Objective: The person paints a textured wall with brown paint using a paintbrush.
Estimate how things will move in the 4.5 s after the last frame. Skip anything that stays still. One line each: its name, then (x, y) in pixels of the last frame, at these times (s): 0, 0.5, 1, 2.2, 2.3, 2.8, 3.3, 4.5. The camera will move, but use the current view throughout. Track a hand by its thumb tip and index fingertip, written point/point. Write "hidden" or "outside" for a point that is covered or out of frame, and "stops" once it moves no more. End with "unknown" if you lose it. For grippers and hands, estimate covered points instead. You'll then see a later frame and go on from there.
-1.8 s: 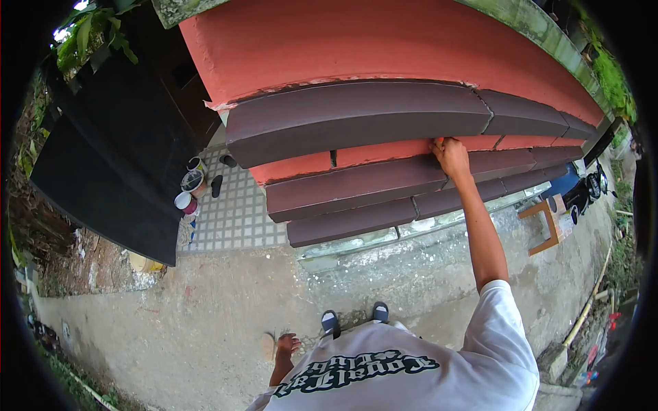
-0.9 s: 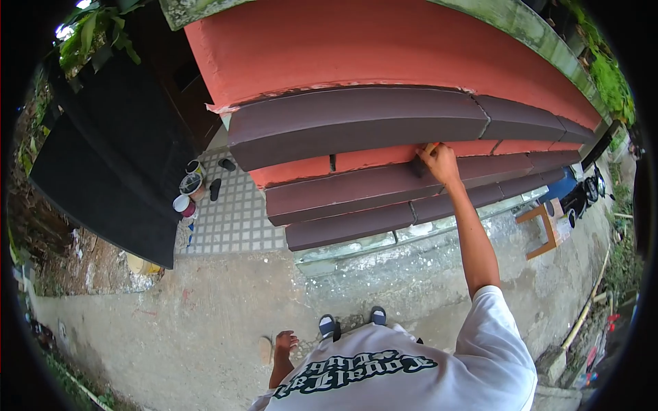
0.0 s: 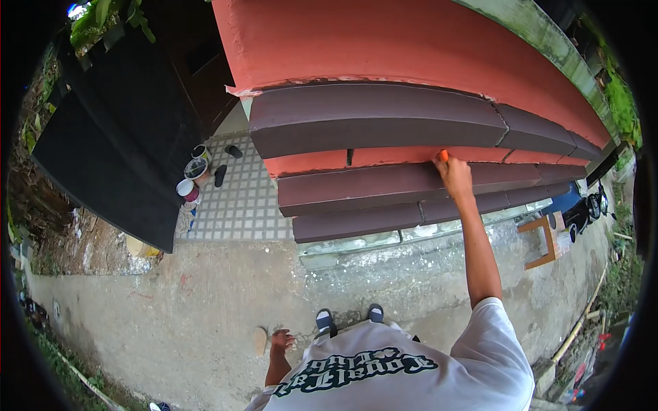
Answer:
paintbrush with orange-tipped handle: (442, 165) (344, 173) (270, 182) (390, 169) (400, 170) (469, 163) (438, 161) (289, 188)
left hand: (285, 331)/(289, 330) (286, 340)/(291, 338) (274, 343)/(279, 342) (289, 341)/(293, 338) (289, 338)/(294, 336) (307, 338)/(311, 337) (310, 343)/(314, 340) (277, 342)/(281, 341)
right hand: (436, 157)/(443, 156) (340, 169)/(345, 164) (256, 188)/(265, 184) (381, 172)/(385, 171) (391, 171)/(393, 168) (465, 163)/(468, 161) (437, 161)/(439, 158) (279, 189)/(284, 185)

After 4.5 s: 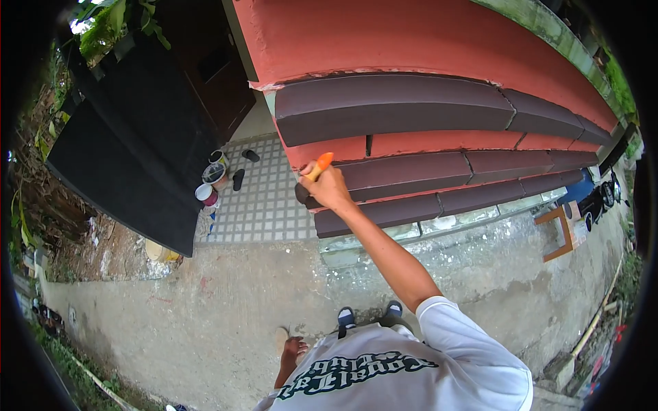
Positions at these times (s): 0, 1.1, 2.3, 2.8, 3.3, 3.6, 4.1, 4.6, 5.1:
paintbrush with orange-tipped handle: (313, 177) (500, 167) (586, 304) (607, 279) (620, 258) (622, 247) (617, 229) (591, 220) (583, 223)
left hand: (300, 338)/(303, 337) (326, 326)/(329, 325) (484, 273)/(481, 276) (537, 258)/(534, 260) (559, 254)/(556, 257) (567, 252)/(564, 255) (582, 228)/(581, 231) (579, 254)/(578, 257) (587, 274)/(585, 279)
right hand: (303, 178)/(308, 174) (493, 160)/(495, 162) (586, 299)/(587, 300) (608, 277)/(606, 277) (621, 256)/(619, 256) (622, 245)/(621, 246) (618, 229)/(617, 228) (590, 218)/(590, 218) (583, 221)/(582, 220)

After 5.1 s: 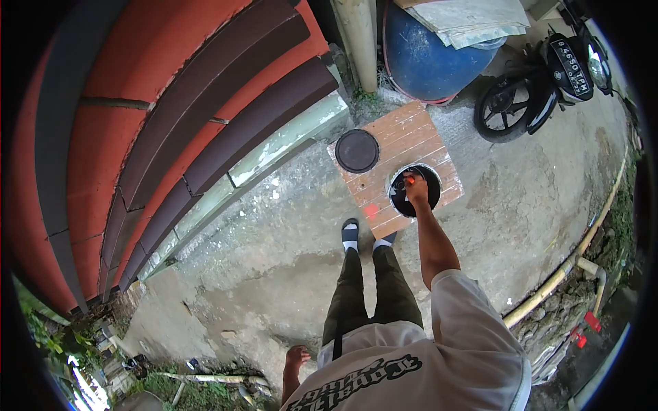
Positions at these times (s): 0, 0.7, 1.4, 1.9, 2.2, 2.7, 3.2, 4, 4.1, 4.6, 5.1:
paintbrush with orange-tipped handle: (408, 184) (441, 208) (184, 330) (153, 358) (145, 355) (125, 344) (122, 339) (112, 316) (110, 313) stops
left hand: (300, 347)/(305, 346) (289, 326)/(295, 325) (287, 351)/(291, 346) (285, 365)/(288, 361) (269, 365)/(271, 361) (236, 365)/(236, 362) (227, 363)/(229, 361) (184, 356)/(186, 354) (182, 355)/(184, 354) (164, 341)/(167, 340) (154, 333)/(157, 332)
right hand: (406, 178)/(406, 174) (469, 213)/(450, 206) (184, 330)/(178, 324) (151, 359)/(148, 352) (141, 354)/(141, 350) (122, 344)/(122, 340) (120, 339)/(119, 335) (111, 316)/(109, 312) (109, 313)/(106, 310) (109, 312)/(106, 311) (107, 308)/(105, 306)

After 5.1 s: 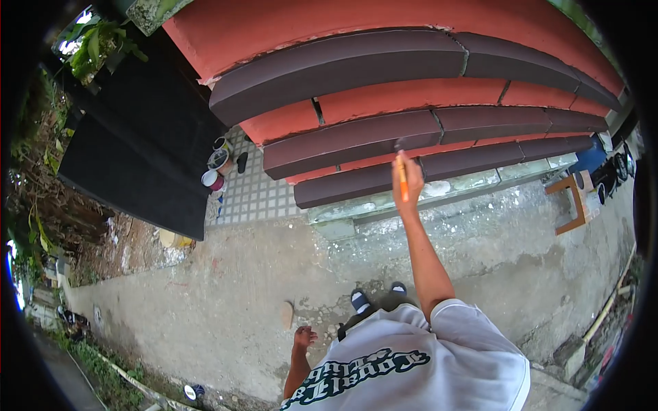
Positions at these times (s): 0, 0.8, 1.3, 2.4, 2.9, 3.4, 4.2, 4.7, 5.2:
paintbrush with orange-tipped handle: (401, 166) (431, 163) (431, 164) (422, 169) (364, 179) (365, 165) (282, 195) (319, 179) (343, 177)
left hand: (309, 326)/(311, 327) (320, 313)/(323, 314) (336, 308)/(339, 309) (337, 315)/(337, 311) (316, 309)/(324, 309) (297, 311)/(296, 311) (283, 306)/(285, 306) (278, 317)/(283, 316) (276, 314)/(280, 313)
right hand: (398, 164)/(403, 152) (427, 159)/(431, 151) (426, 162)/(430, 154) (420, 167)/(424, 159) (363, 177)/(364, 168) (363, 161)/(367, 154) (279, 194)/(280, 187) (314, 171)/(321, 170) (340, 170)/(346, 167)

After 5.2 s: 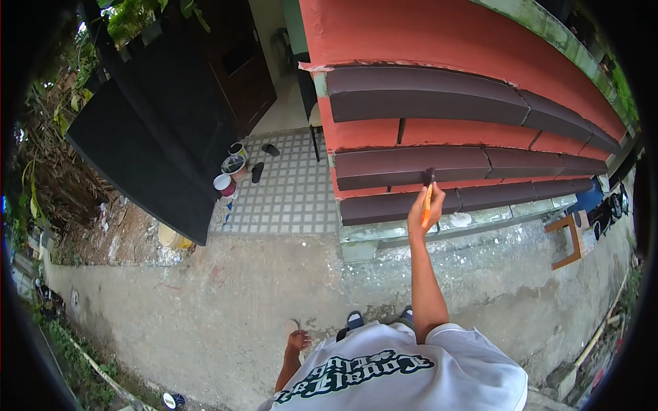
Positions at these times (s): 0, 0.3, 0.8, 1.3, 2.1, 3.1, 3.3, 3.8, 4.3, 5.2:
paintbrush with orange-tipped handle: (428, 195) (347, 207) (351, 205) (391, 200) (379, 205) (444, 201) (480, 197) (467, 201) (448, 202) (375, 209)
left hand: (305, 331)/(308, 331) (305, 337)/(308, 337) (303, 340)/(306, 340) (300, 346)/(303, 344) (307, 346)/(310, 344) (343, 343)/(347, 340) (344, 341)/(349, 339) (367, 339)/(369, 337) (365, 345)/(366, 342) (318, 347)/(322, 346)
right hand: (427, 188)/(431, 187) (347, 200)/(349, 197) (349, 199)/(352, 195) (389, 193)/(393, 194) (375, 199)/(380, 195) (442, 196)/(444, 187) (477, 193)/(482, 186) (464, 196)/(467, 187) (446, 201)/(448, 189) (373, 206)/(372, 196)

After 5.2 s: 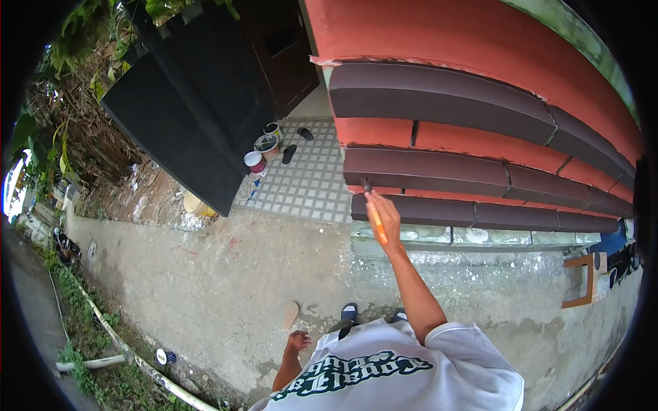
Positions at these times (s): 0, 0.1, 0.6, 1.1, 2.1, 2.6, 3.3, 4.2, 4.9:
paintbrush with orange-tipped handle: (372, 209) (392, 206) (353, 209) (390, 205) (332, 209) (371, 206) (452, 213) (505, 218) (499, 211)
left hand: (303, 332)/(308, 332) (301, 333)/(306, 333) (286, 318)/(290, 320) (288, 316)/(292, 317) (282, 317)/(286, 318) (281, 316)/(285, 317) (293, 316)/(296, 317) (348, 317)/(353, 317) (356, 328)/(357, 327)
right hand: (371, 205)/(371, 196) (388, 202)/(390, 192) (350, 204)/(352, 194) (388, 199)/(395, 192) (332, 206)/(332, 197) (370, 198)/(377, 191) (453, 207)/(461, 201) (506, 212)/(511, 205) (498, 205)/(500, 198)

